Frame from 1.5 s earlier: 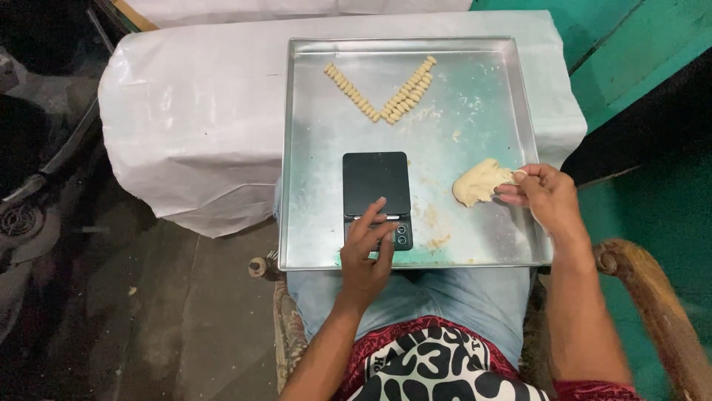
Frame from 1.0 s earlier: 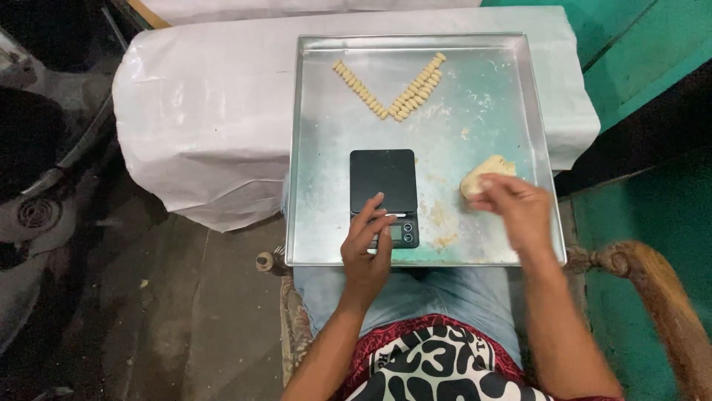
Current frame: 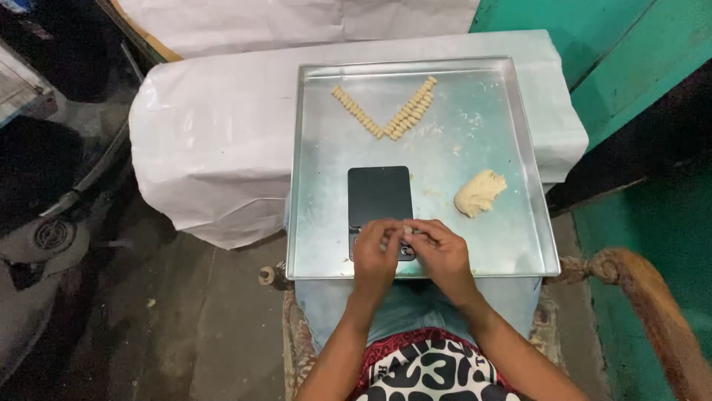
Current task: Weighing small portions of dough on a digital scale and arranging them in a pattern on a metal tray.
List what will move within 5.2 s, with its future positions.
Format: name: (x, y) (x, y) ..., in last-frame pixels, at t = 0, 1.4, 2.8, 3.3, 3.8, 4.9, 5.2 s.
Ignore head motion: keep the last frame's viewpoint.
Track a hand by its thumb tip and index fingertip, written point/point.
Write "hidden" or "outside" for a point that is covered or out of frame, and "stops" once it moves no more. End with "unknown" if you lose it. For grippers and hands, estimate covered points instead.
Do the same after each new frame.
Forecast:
small dough piece: (407, 229) (410, 250) hidden hidden (380, 249) (434, 97) (434, 97)
left hand: (402, 231)/(403, 227) (413, 254)/(410, 240) (388, 243)/(412, 193) (377, 223)/(413, 208) (335, 219)/(376, 191) (357, 241)/(361, 227) (361, 241)/(366, 227)
right hand: (409, 238)/(407, 222) (415, 247)/(411, 248) (416, 234)/(411, 199) (416, 237)/(409, 173) (378, 251)/(376, 235) (463, 98)/(463, 97) (498, 152)/(503, 149)

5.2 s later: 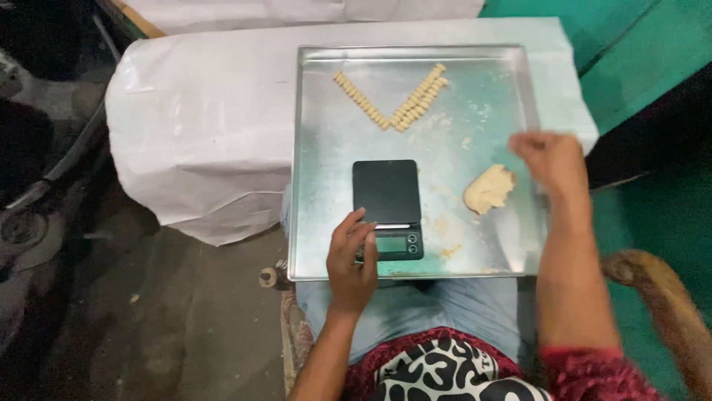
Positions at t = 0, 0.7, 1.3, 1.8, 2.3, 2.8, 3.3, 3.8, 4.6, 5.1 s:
small dough piece: hidden hidden (525, 194) (526, 202) (499, 212) (392, 195) (395, 185) (416, 229) stops
left hand: (371, 238)/(375, 223) (375, 236)/(379, 228) (374, 237)/(379, 228) (376, 236)/(379, 229) (374, 236)/(378, 228) (373, 234)/(377, 224) (398, 193)/(392, 182) (420, 236)/(414, 224) (412, 233)/(408, 226) (413, 234)/(415, 224)
right hand: (509, 143)/(514, 139) (508, 190)/(515, 180) (522, 196)/(527, 188) (523, 208)/(528, 199) (501, 215)/(504, 203) (399, 198)/(394, 192) (419, 214)/(415, 205) (422, 233)/(417, 223) stops

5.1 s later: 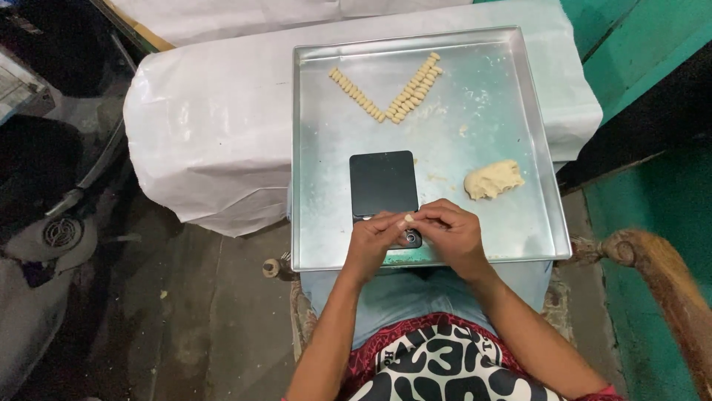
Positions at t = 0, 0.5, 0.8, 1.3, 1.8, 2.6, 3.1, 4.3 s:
small dough piece: (408, 218) (407, 220) (411, 217) (419, 211) (427, 206) (428, 199) (427, 205) (426, 204)
left hand: (406, 223)/(409, 213) (404, 223)/(403, 212) (406, 223)/(410, 220) (408, 230)/(404, 197) (398, 222)/(400, 198) stops
right hand: (411, 224)/(412, 215) (414, 225)/(411, 215) (406, 231)/(409, 224) (399, 236)/(396, 222) (427, 209)/(420, 200) (434, 201)/(430, 189) (439, 196)/(428, 197) (436, 203)/(431, 196)

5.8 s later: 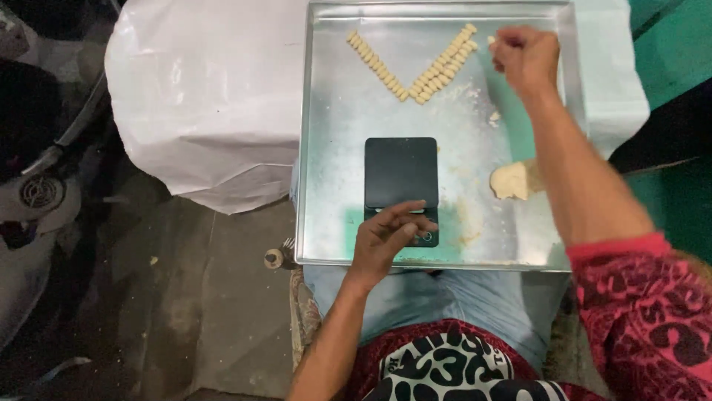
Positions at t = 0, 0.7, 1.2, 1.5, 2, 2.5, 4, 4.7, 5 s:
small dough piece: (491, 40) (477, 47) stops
small dough piece: hidden hidden hidden hidden hidden (541, 200) (397, 181) (430, 223) (430, 227)
left hand: (412, 231)/(421, 205) (411, 234)/(420, 211) (416, 233)/(427, 210) (416, 232)/(425, 208) (417, 232)/(425, 209) (416, 231)/(425, 209) (398, 189)/(399, 175) (427, 232)/(424, 216) (426, 231)/(423, 214)
right hand: (491, 45)/(494, 41) (497, 45)/(487, 54) (558, 157)/(563, 149) (544, 172)/(553, 162) (546, 189)/(555, 180) (545, 202)/(543, 197) (435, 229)/(440, 215) (437, 227)/(434, 218) (436, 230)/(434, 220)

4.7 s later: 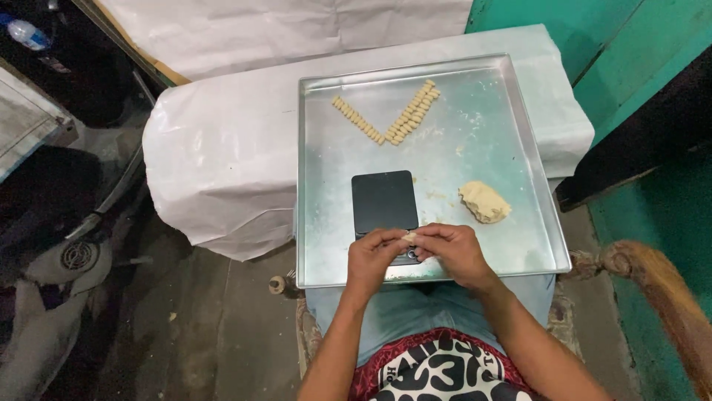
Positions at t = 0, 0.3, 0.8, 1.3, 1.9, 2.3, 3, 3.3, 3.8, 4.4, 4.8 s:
small dough piece: (409, 237) (410, 240) (410, 237) (413, 245) (409, 241) (411, 242) (413, 244) (408, 248) (431, 233) (435, 224) (436, 224)
left hand: (407, 245)/(403, 232) (405, 243)/(402, 230) (407, 242)/(409, 226) (412, 250)/(410, 236) (405, 243)/(408, 241) (406, 240)/(415, 260) (406, 245)/(417, 249) (412, 250)/(414, 243) (408, 240)/(417, 262) (395, 235)/(401, 257) (396, 237)/(401, 256)
right hand: (416, 240)/(413, 233) (416, 243)/(414, 235) (412, 245)/(414, 225) (416, 246)/(414, 242) (413, 247)/(412, 241) (412, 249)/(411, 239) (411, 250)/(411, 239) (405, 253)/(406, 241) (423, 232)/(414, 223) (430, 226)/(425, 220) (431, 227)/(427, 213)

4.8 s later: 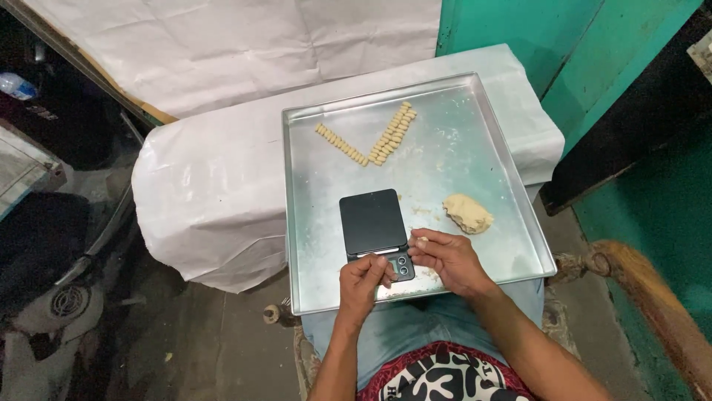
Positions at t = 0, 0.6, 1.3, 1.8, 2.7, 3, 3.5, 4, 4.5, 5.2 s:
small dough piece: (423, 239) hidden hidden hidden hidden hidden (366, 259) (429, 87) (413, 107) (410, 106)
left hand: (384, 256)/(391, 275) (385, 257)/(391, 276) (385, 257)/(390, 276) (384, 256)/(390, 271) (359, 228)/(389, 211) (357, 239)/(393, 217) (325, 235)/(362, 203) (351, 250)/(349, 231) (357, 252)/(359, 244) (361, 257)/(367, 251)
right hand: (419, 244)/(414, 230) (423, 239)/(419, 231) (427, 232)/(418, 231) (423, 241)/(418, 235) (380, 248)/(383, 197) (381, 234)/(381, 178) (366, 265)/(361, 250) (430, 92)/(434, 89) (419, 107)/(419, 107) (449, 176)/(459, 161)

